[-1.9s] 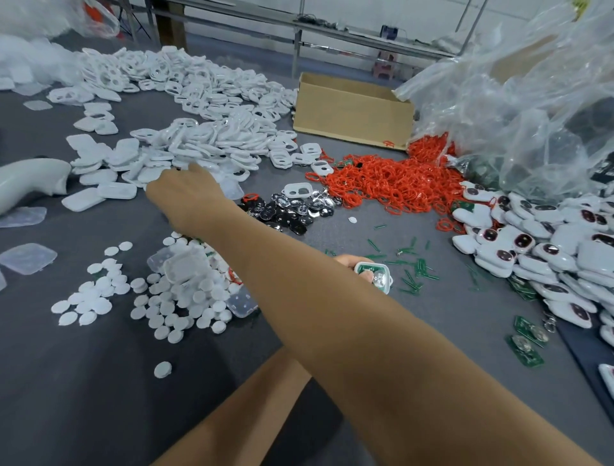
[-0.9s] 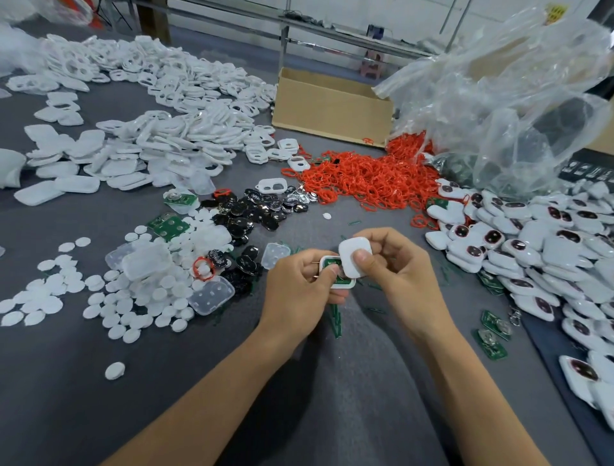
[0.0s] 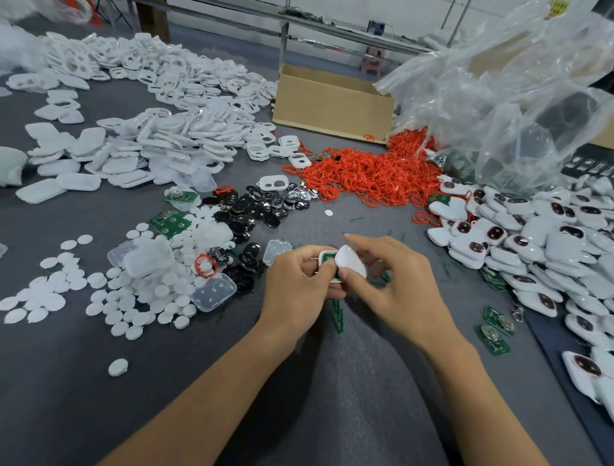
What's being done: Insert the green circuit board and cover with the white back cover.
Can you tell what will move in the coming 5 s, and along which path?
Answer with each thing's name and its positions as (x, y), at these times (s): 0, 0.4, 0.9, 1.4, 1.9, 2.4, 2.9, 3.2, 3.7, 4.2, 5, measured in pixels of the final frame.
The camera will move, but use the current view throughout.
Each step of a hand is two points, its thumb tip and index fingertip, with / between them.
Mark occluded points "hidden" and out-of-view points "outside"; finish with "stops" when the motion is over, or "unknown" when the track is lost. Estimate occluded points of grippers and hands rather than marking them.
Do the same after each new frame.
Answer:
white casing with red-rimmed black button: (328, 266) (329, 263) (326, 260) (333, 261) (335, 261) (330, 273) (334, 280) (335, 279) (343, 283) (349, 278) (348, 270)
white back cover: (350, 262) (350, 260) (347, 269) (382, 269) (385, 276) (345, 265) (348, 270) (349, 268) (347, 277) (350, 268) (349, 260)
left hand: (331, 262)/(343, 256) (330, 262)/(341, 255) (328, 259)/(337, 252) (325, 257)/(334, 247) (327, 255)/(337, 249) (320, 244)/(348, 258) (339, 251)/(352, 264) (334, 251)/(353, 266) (338, 260)/(355, 260) (343, 257)/(365, 250) (344, 267)/(351, 257)
right hand: (342, 269)/(344, 236) (336, 265)/(348, 250) (336, 294)/(333, 240) (361, 271)/(372, 269) (379, 291)/(374, 265) (341, 280)/(338, 247) (340, 285)/(341, 253) (343, 286)/(341, 253) (340, 295)/(345, 263) (353, 264)/(358, 262) (352, 272)/(350, 262)

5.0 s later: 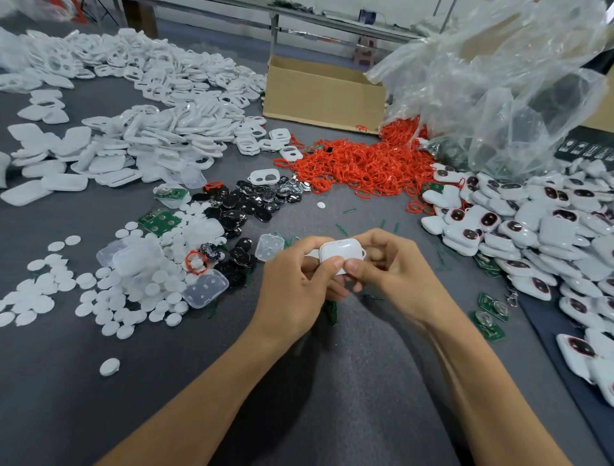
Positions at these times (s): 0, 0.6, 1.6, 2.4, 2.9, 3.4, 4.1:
left hand: (336, 258)/(343, 248) (352, 260)/(349, 242) (356, 284)/(351, 243) (328, 255)/(338, 259) (327, 252)/(334, 252) (324, 255)/(330, 252) (318, 259)/(330, 248)
right hand: (344, 264)/(342, 253) (340, 262)/(342, 242) (345, 256)/(338, 254) (337, 259)/(336, 243) (347, 256)/(343, 244) (345, 258)/(340, 245) (355, 247)/(343, 232)

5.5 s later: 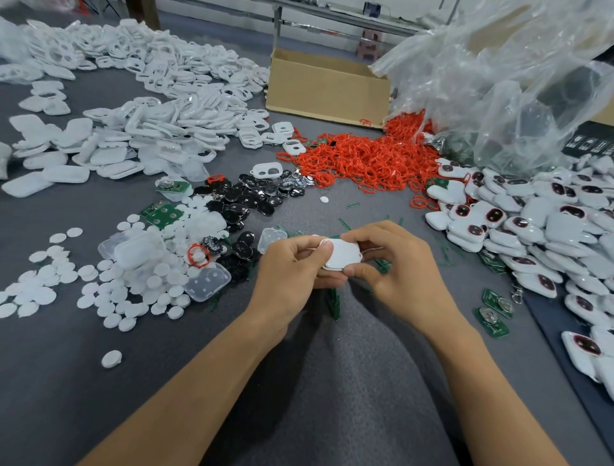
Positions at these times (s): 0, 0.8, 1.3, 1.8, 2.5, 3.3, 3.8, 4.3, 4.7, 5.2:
white casing with red-rimmed black button: (340, 263) (343, 263) (344, 265) (332, 240) (347, 254) (373, 225) (355, 230) (354, 230) (377, 224) (352, 236)
spare white back cover: hidden (314, 253) (315, 254) hidden hidden (323, 246) (319, 250) (323, 249) (327, 249) (313, 245)
left hand: (329, 245)/(339, 246) (337, 259)/(344, 247) (336, 258)/(358, 250) (326, 246)/(326, 216) (334, 258)/(350, 231) (319, 241)/(329, 243) (308, 232)/(316, 225) (341, 249)/(348, 244) (327, 252)/(336, 242) (292, 253)/(280, 277)
right hand: (347, 268)/(340, 240) (348, 256)/(340, 254) (347, 260)/(353, 265) (346, 260)/(338, 243) (349, 266)/(335, 243) (364, 229)/(375, 203) (351, 246)/(355, 213) (345, 240)/(351, 211) (376, 218)/(372, 204) (341, 247)/(341, 221)

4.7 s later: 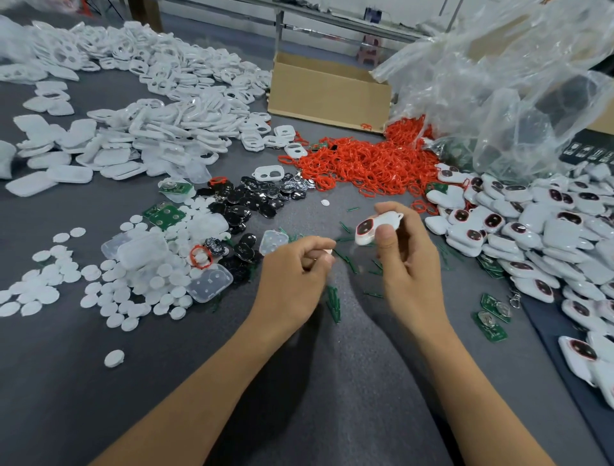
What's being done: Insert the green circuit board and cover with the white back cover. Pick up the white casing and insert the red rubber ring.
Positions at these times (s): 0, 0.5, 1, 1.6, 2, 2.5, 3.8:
white casing with red-rimmed black button: (377, 228) (353, 239) (345, 242) (349, 229) (343, 245) (347, 249) (308, 255)
spare white back cover: (327, 252) (314, 248) (315, 247) (319, 248) (300, 250) (304, 254) hidden
empty white casing with holes: (269, 173) (269, 173) (269, 173) (269, 173) (269, 173) (269, 173) (257, 167)
left hand: (327, 255)/(337, 244) (293, 255)/(281, 279) (301, 247)/(285, 277) (310, 226)/(324, 223) (326, 244)/(340, 221) (330, 245)/(342, 224) (311, 256)/(331, 261)
right hand: (376, 222)/(372, 208) (342, 249)/(341, 224) (328, 256)/(334, 230) (344, 242)/(349, 212) (346, 254)/(340, 234) (348, 258)/(340, 239) (275, 175)/(271, 175)

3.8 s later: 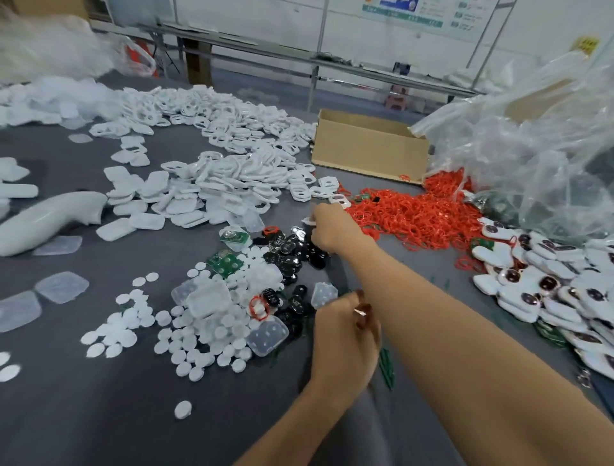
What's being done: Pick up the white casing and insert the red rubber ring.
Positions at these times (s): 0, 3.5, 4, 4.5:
spare white back cover: hidden hidden (320, 293) (365, 297)
empty white casing with holes: (310, 221) hidden (365, 320) (384, 321)
red rubber ring: (259, 306) (259, 298) (322, 268) (408, 305)
right hand: (323, 227)/(319, 226) (256, 301)/(265, 292) (322, 263)/(327, 268) (414, 301)/(422, 304)

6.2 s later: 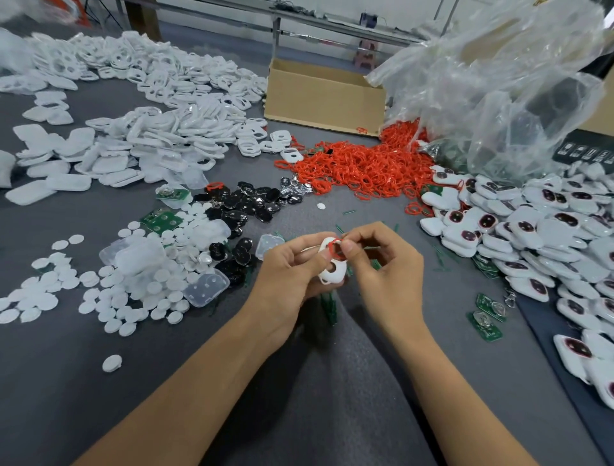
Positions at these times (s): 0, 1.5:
left hand: (331, 251)/(339, 238) (330, 246)/(350, 247)
right hand: (344, 244)/(343, 245) (339, 250)/(328, 243)

